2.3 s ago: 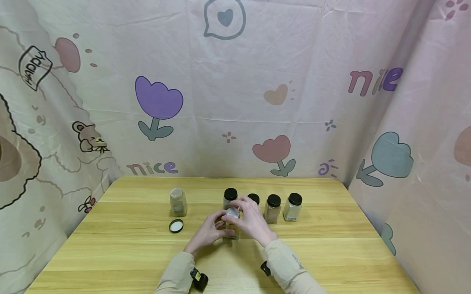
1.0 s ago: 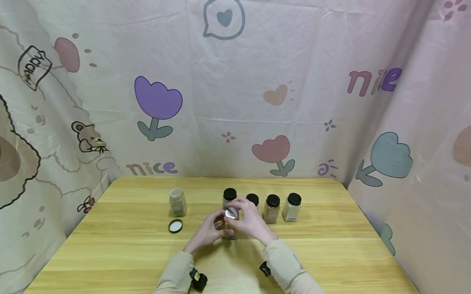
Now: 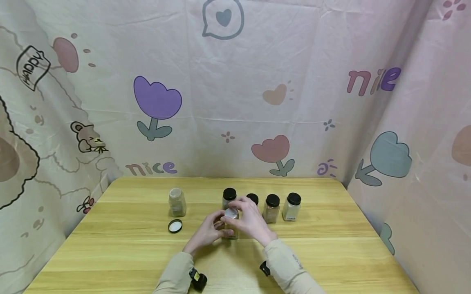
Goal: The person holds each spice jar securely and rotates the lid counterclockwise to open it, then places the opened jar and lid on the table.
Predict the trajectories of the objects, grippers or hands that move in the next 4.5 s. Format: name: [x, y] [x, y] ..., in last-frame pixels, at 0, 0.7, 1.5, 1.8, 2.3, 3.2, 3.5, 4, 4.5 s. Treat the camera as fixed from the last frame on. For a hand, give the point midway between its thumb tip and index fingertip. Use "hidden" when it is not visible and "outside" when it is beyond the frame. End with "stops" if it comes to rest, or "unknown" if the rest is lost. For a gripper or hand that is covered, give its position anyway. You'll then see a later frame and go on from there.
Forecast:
glass jar of yellow spice: [231, 228] [231, 228] [231, 228] [231, 227] [231, 228] [217, 221] [211, 217] [204, 208] [202, 204]
silver jar lid: [231, 213] [232, 214] [231, 214] [231, 214] [231, 214] [225, 214] [223, 215] [220, 217] [216, 221]
left hand: [229, 226] [229, 226] [229, 226] [229, 227] [229, 226] [212, 222] [206, 216] [197, 207] [192, 202]
right hand: [220, 215] [221, 216] [220, 215] [219, 217] [221, 217] [216, 216] [215, 216] [211, 220] [209, 223]

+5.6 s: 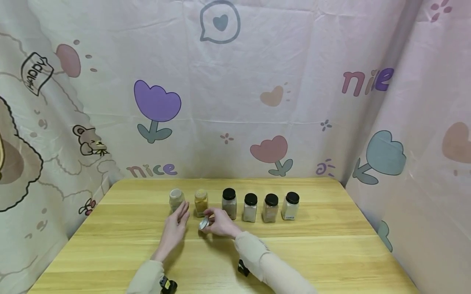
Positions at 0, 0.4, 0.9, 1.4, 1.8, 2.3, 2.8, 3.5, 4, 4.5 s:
black-lidded jar of gray spice: [230, 203] [230, 203] [230, 203] [230, 203] [230, 203] [230, 203] [230, 203] [229, 204] [229, 207] [230, 213]
black jar lid: [229, 194] [229, 194] [229, 194] [229, 194] [229, 194] [229, 194] [229, 194] [229, 194] [229, 197] [230, 203]
left hand: [181, 208] [180, 210] [179, 210] [180, 209] [190, 210] [208, 209] [218, 205] [223, 202] [225, 207] [226, 214]
right hand: [197, 225] [196, 226] [195, 226] [204, 225] [219, 223] [239, 221] [246, 218] stops

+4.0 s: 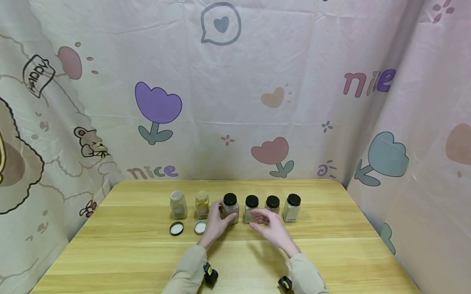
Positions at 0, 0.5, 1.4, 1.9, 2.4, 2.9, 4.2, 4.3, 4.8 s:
black-lidded jar of gray spice: [230, 209] [231, 215] [237, 225] stops
black jar lid: [230, 199] [231, 205] [237, 215] stops
left hand: [226, 209] [227, 216] [234, 228] stops
right hand: [245, 221] [244, 220] [228, 218] [224, 218] [225, 219] [225, 216] stops

